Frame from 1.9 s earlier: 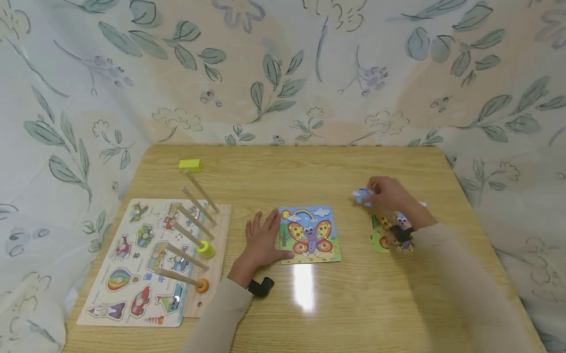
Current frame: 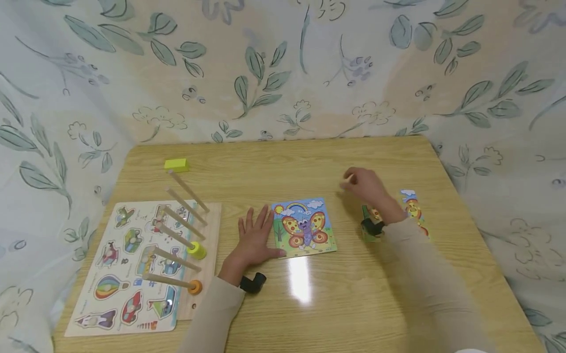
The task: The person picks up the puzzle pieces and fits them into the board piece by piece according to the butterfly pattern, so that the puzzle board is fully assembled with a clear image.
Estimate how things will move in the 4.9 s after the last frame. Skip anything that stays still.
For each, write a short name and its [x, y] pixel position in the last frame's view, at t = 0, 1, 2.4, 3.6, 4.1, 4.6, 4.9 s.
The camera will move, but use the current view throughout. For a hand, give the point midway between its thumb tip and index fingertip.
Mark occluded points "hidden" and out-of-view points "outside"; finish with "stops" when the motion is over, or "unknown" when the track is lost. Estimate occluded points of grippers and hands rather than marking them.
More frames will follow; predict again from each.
cloud corner puzzle piece: [409, 196] [391, 185] [316, 201] stops
tree and wing puzzle piece: [371, 213] [371, 213] [373, 210] [285, 221] stops
right hand: [346, 184] [394, 183] [368, 205] [285, 214] [286, 215] [286, 217] [346, 201]

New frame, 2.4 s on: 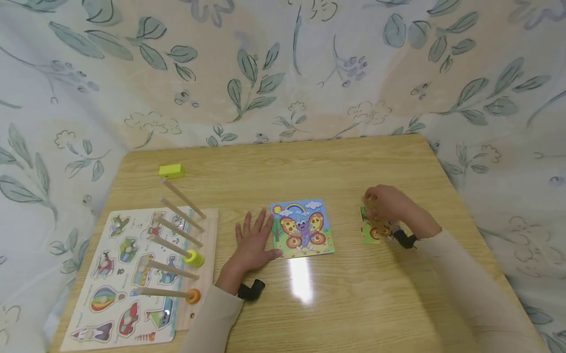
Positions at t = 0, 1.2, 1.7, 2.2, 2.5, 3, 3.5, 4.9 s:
tree and wing puzzle piece: [371, 211] [281, 225] stops
butterfly face puzzle piece: [389, 210] [389, 210] [389, 210] [389, 210] [389, 210] [388, 202] [298, 219] [300, 222]
right hand: [366, 206] [282, 217] [283, 218] [283, 220] [344, 202] [387, 206] [307, 214] [407, 207]

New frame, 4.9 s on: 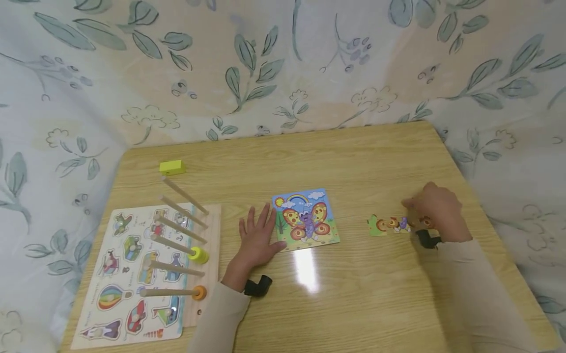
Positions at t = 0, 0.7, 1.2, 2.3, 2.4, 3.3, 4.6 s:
yellow spotted wing puzzle piece: [414, 204] [331, 205] [321, 212] stops
green corner wing puzzle piece: [378, 226] [378, 226] [378, 226] [357, 217] [341, 218] [288, 237] [294, 236]
right hand: [415, 198] [343, 201] [326, 213] [359, 218] [342, 217] [291, 232] [295, 227]

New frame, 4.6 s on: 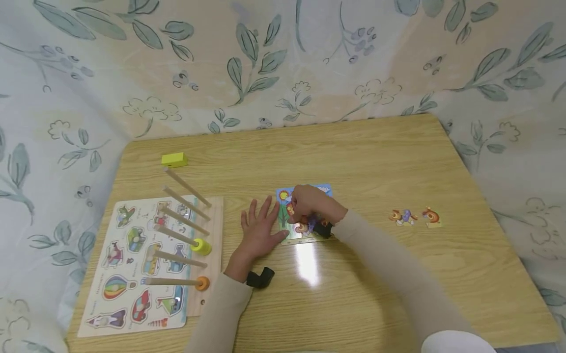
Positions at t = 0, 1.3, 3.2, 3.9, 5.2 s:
butterfly body puzzle piece: [403, 217] [403, 217] hidden [314, 220] [317, 225]
left hand: [285, 218] [286, 216] [286, 215] [289, 221] [296, 210]
right hand: [297, 221] [298, 234] unknown

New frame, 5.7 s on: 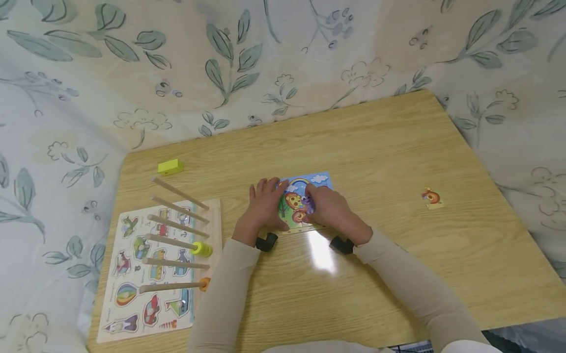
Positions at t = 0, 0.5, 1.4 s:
orange wing corner puzzle piece: [432, 198] [431, 196] [376, 196]
right hand: [306, 209] [426, 190] [381, 197]

